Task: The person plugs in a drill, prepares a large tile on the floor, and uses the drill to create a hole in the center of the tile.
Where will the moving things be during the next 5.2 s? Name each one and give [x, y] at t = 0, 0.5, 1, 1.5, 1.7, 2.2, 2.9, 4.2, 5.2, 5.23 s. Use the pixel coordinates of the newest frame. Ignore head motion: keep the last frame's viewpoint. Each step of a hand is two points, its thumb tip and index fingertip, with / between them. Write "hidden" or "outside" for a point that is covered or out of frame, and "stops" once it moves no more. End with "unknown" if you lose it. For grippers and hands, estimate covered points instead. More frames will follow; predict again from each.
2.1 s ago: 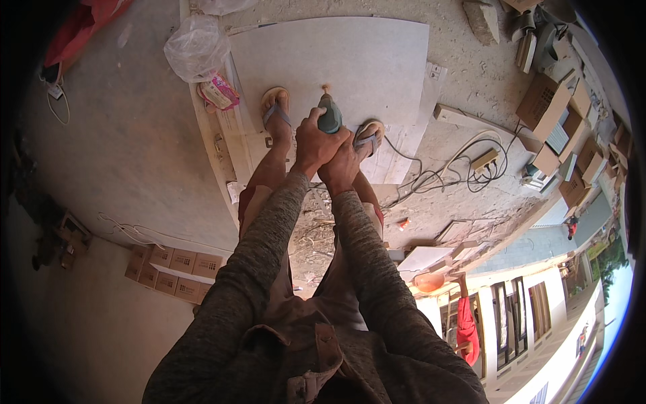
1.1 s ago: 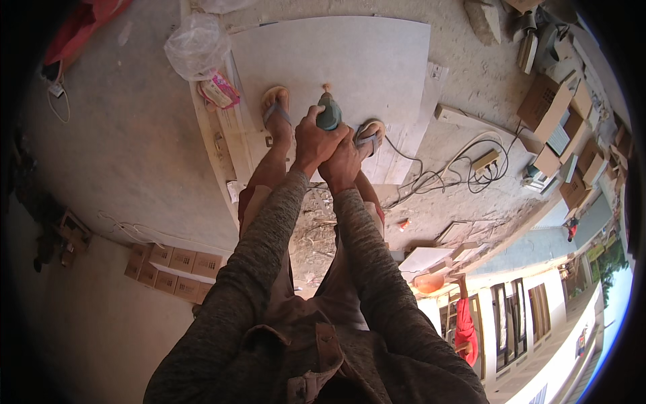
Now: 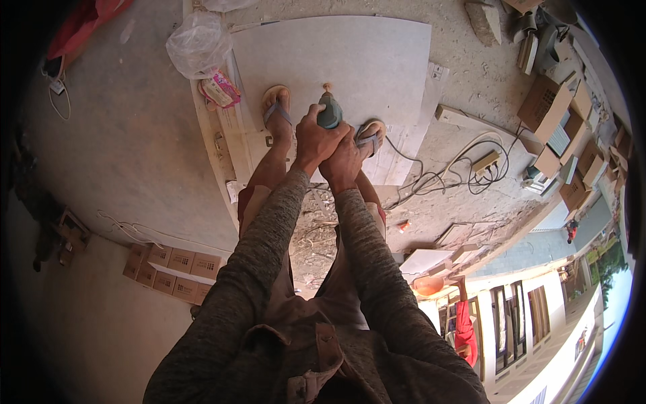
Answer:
teal electric drill: [329, 111] [330, 111] [329, 110] [328, 110] [328, 110] [328, 110] [328, 110] [329, 109] [373, 134] [374, 136]
right hand: [318, 139]/[343, 127] [319, 139]/[346, 128] [318, 139]/[343, 129] [317, 138]/[344, 126] [317, 138]/[344, 125] [318, 139]/[342, 127] [318, 138]/[343, 126] [315, 139]/[341, 125] [367, 163]/[385, 146] [368, 167]/[386, 148]

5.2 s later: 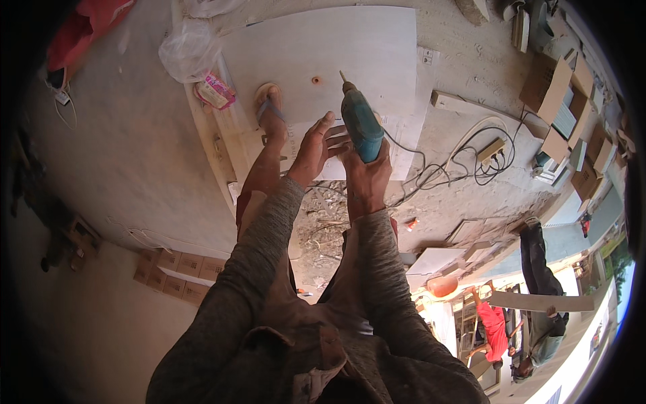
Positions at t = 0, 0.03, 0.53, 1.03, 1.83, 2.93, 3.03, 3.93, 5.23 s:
teal electric drill: [360, 121] [361, 123] [407, 189] [417, 269] [457, 285] [409, 168] [406, 171] [385, 202] [385, 202]
large pale tile: [320, 73] [320, 73] [320, 73] [320, 73] [320, 73] [320, 73] [320, 73] [323, 64] [322, 58]
left hand: [330, 116]/[336, 117] [326, 116]/[336, 120] [351, 162]/[371, 158] [374, 217]/[379, 208] [417, 172]/[420, 161] [308, 114]/[302, 90] [314, 112]/[309, 87] [324, 119]/[332, 93] [255, 96]/[231, 98]
right hand: [354, 150]/[374, 132] [355, 154]/[375, 135] [374, 194]/[391, 163] [382, 239]/[390, 214] [414, 237]/[419, 214] [400, 174]/[403, 182] [410, 167]/[412, 169] [373, 107]/[369, 107] [413, 91]/[422, 88]

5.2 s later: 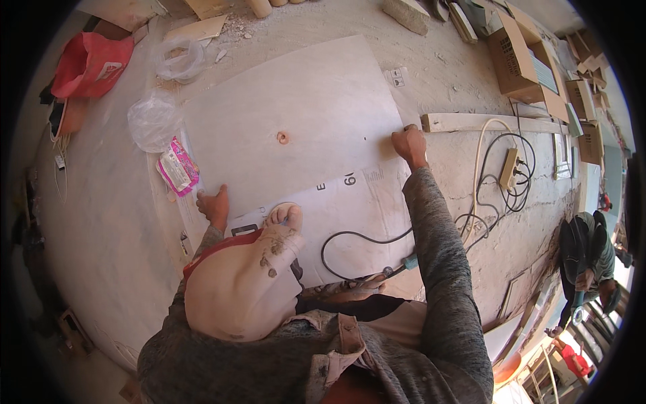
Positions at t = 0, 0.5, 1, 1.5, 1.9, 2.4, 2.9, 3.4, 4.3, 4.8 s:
large pale tile: [290, 128] [285, 130] [288, 124] [289, 126] [287, 125] [295, 128] [304, 112] [303, 115] [306, 119] [319, 104]
left hand: [224, 186]/[199, 191] [212, 189]/[198, 192] [299, 184]/[296, 146] [267, 133]/[258, 113] [277, 146]/[271, 134] [275, 147]/[267, 131] [305, 194]/[319, 152] [302, 190]/[323, 163] [298, 188]/[319, 171] [296, 189]/[318, 169]
right hand: [399, 133]/[408, 131] [395, 123]/[399, 127] [402, 117]/[403, 122] [402, 116]/[404, 123] [401, 117]/[403, 124] [399, 117]/[402, 124] [390, 117]/[394, 123] [385, 127]/[390, 128] [390, 137]/[391, 136] [465, 166]/[467, 161]

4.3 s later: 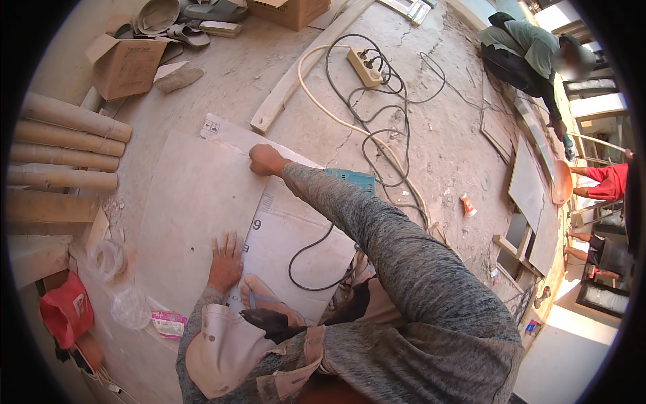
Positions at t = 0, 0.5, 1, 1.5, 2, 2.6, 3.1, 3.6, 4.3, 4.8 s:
large pale tile: [197, 217] [187, 203] stops
cream power strip: [364, 68] [364, 68] [364, 68] [363, 65] [348, 73] [296, 85] [313, 86] [315, 87] [320, 92] [319, 96]
black drill plug with cord: [369, 65] [369, 65] [369, 65] [363, 68] [356, 71] [407, 94] [369, 202] stops
black plug with thin cord: hidden hidden hidden hidden hidden [395, 68] [369, 79] [361, 78] [332, 91] [320, 99]
left hand: [242, 261]/[239, 238] [241, 263]/[237, 237] [228, 232]/[227, 210] [299, 129]/[305, 113] [339, 61]/[348, 70] [281, 75]/[292, 79] [302, 77]/[312, 83] [302, 78]/[313, 84] [303, 80]/[320, 84] [307, 83]/[321, 90]
right hand: [256, 163]/[257, 161] [315, 118]/[316, 111] [374, 69]/[373, 65] [364, 65]/[367, 67] [359, 75]/[363, 75] [417, 101]/[416, 99] [372, 84]/[376, 84] [375, 81]/[374, 79] [345, 96]/[347, 92] [336, 98]/[340, 93]

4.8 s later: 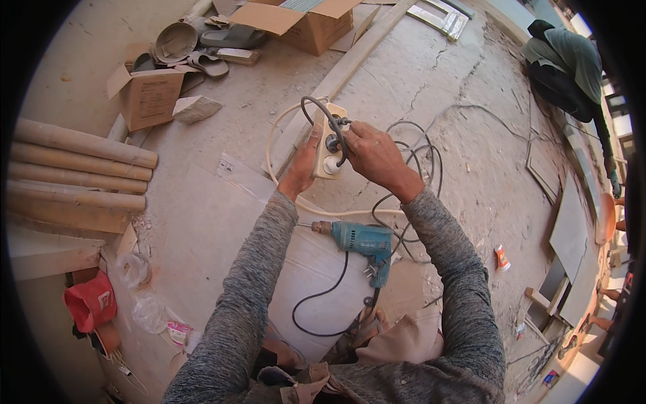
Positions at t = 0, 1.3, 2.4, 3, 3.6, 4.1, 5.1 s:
teal electric drill: [361, 239] [361, 239] [366, 243] [363, 259] [336, 291] [424, 209] [364, 250]
large pale tile: [200, 232] [200, 232] [200, 232] [200, 232] [200, 232] [210, 269] [232, 247]
black drill plug with cord: [370, 271] [370, 271] [492, 299] [417, 313] hidden hidden hidden
left hand: [316, 126]/[336, 131] [325, 132]/[322, 140] [344, 253]/[355, 227] [330, 262]/[348, 233] [306, 291]/[321, 260] [190, 235]/[168, 219] [177, 240]/[170, 237]
right hand: [345, 147]/[350, 141] [391, 248]/[401, 238] [524, 246]/[522, 234] [422, 274]/[418, 267] [352, 333]/[342, 301] [450, 291]/[433, 240] [372, 327]/[372, 292]

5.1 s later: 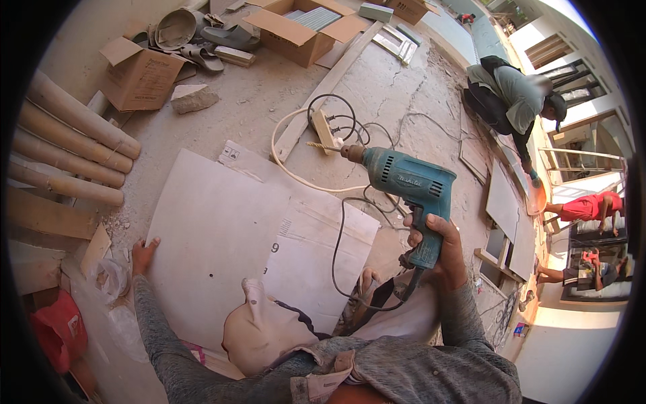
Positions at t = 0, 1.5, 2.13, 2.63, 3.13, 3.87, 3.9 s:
teal electric drill: [409, 182] [611, 212] [597, 156] [577, 69] [549, 47] [555, 59] [556, 61]
large pale tile: [215, 245] [204, 241] [410, 23] outside outside [494, 18] [496, 20]
left hand: [160, 239]/[146, 240] [124, 335]/[95, 317] outside outside outside [487, 5]/[483, 2] [490, 6]/[485, 3]
right hand: [432, 217]/[416, 208] [625, 229]/[618, 230] [610, 160]/[604, 164] [585, 65]/[581, 70] [554, 44]/[551, 47] [557, 54]/[555, 56] [558, 55]/[556, 58]

